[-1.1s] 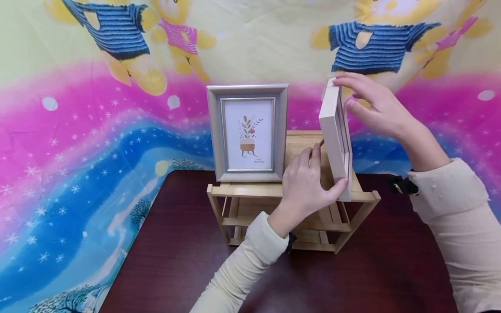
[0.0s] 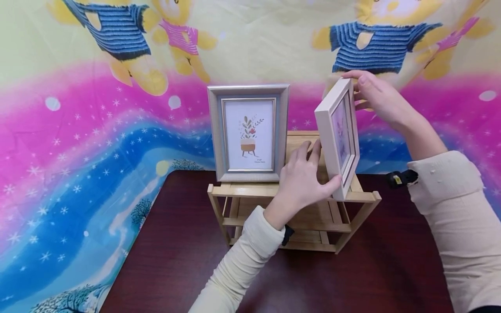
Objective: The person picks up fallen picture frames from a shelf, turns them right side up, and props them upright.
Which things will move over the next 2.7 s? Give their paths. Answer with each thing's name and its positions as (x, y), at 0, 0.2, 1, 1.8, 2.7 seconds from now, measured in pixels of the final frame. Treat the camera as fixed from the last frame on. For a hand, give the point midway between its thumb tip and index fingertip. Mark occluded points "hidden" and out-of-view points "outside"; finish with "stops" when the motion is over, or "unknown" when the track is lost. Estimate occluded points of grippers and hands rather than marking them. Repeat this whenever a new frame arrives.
left hand: (333, 157) (332, 156) (327, 152) (311, 146) (302, 146)
right hand: (351, 77) (353, 77) (357, 83) (366, 92) (376, 98)

